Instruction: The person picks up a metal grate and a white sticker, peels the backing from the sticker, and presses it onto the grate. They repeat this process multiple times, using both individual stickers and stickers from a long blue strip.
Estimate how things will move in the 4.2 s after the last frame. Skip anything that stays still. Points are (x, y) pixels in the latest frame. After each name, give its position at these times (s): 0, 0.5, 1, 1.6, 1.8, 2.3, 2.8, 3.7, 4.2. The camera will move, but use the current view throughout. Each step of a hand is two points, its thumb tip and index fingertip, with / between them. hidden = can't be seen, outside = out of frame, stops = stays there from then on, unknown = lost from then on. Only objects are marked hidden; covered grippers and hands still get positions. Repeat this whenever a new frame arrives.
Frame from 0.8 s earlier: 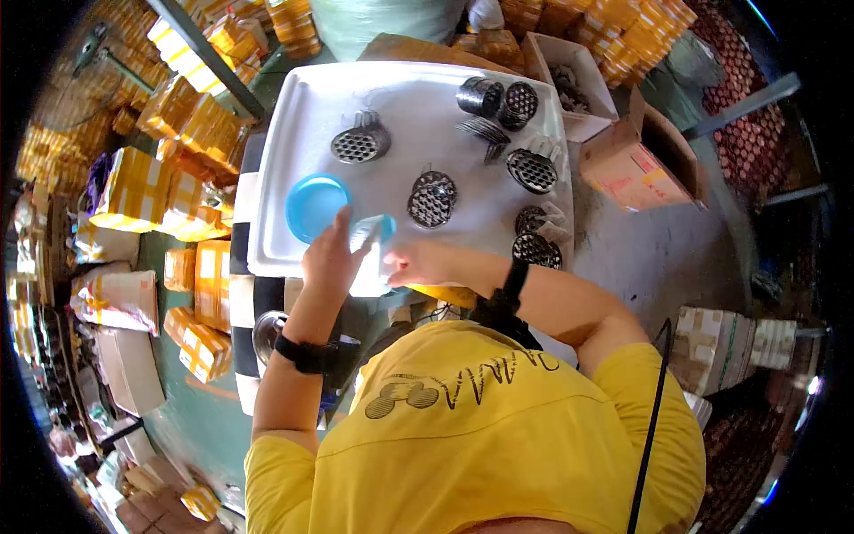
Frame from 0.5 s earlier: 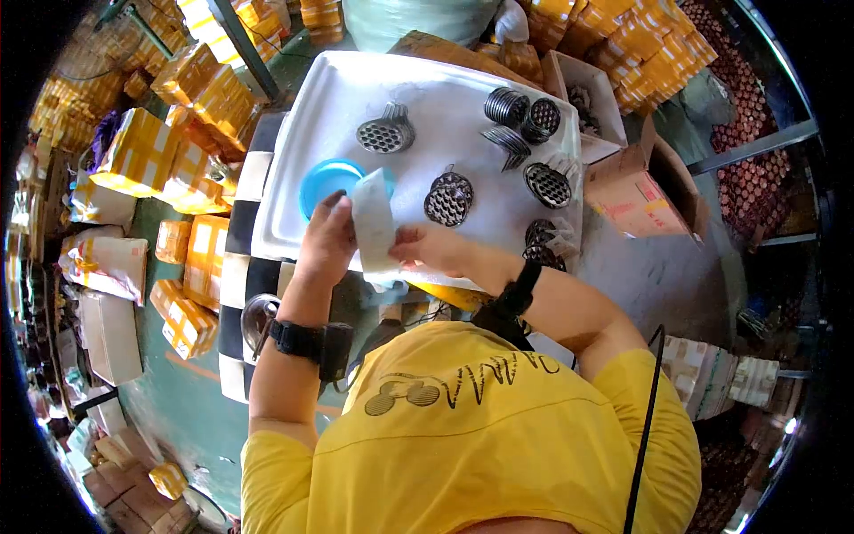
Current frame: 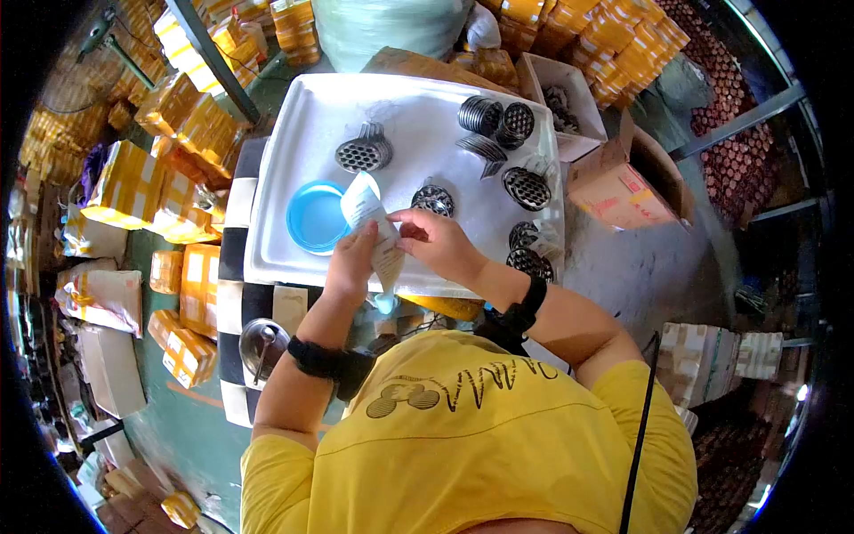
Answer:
round perforated metal grate: (431, 206) (431, 206) (431, 206) (435, 213) (457, 251) (443, 287) (444, 289) (450, 299) (457, 298)
white sticker: (364, 206) (384, 208) (528, 215) (604, 223) (554, 228) (476, 243) (474, 245) (451, 250) (454, 245)
long blue sticker backing strip: (383, 254) (387, 265) (388, 259) (378, 215) stops
left hand: (368, 222)/(384, 228) (337, 205)/(373, 215) (360, 218)/(345, 210) (434, 212)/(432, 195) (457, 228)/(455, 221) (444, 261)/(455, 250) (445, 262)/(456, 254) (443, 269)/(453, 262) (448, 270)/(457, 263)
right hand: (400, 243)/(393, 222) (425, 229)/(423, 226) (557, 222)/(559, 211) (615, 240)/(615, 231) (570, 234)/(568, 225) (493, 239)/(484, 231) (491, 242)/(482, 233) (462, 247)/(468, 237) (464, 242)/(473, 232)

